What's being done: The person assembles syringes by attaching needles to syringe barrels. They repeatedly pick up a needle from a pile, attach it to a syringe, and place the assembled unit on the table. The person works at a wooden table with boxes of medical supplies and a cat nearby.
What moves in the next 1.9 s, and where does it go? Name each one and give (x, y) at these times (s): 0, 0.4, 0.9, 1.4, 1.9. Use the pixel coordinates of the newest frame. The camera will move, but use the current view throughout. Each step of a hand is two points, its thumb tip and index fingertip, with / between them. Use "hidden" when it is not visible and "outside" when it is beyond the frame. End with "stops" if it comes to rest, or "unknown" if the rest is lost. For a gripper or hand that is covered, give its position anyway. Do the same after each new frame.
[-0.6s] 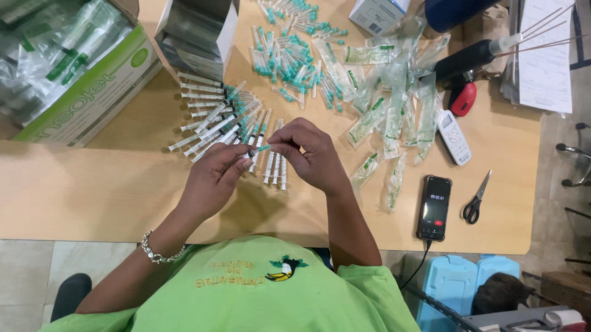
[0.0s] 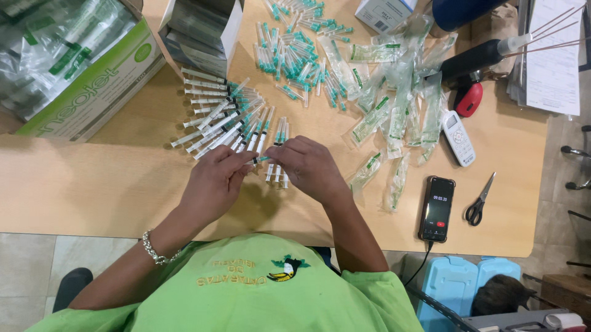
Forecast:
syringe with green capped needle: (255, 160) (269, 172) (298, 172) (285, 152) hidden
bunch of assembled syringes: (234, 124) (234, 124) (243, 134) (240, 140) (197, 120)
left hand: (249, 165)/(254, 156) (263, 179)/(266, 167) (244, 119)/(221, 80) (241, 129)/(210, 91) (193, 133)/(171, 102)
right hand: (271, 157)/(267, 153) (282, 171)/(277, 167) (318, 155)/(307, 148) (266, 158)/(290, 131) (192, 148)/(201, 118)

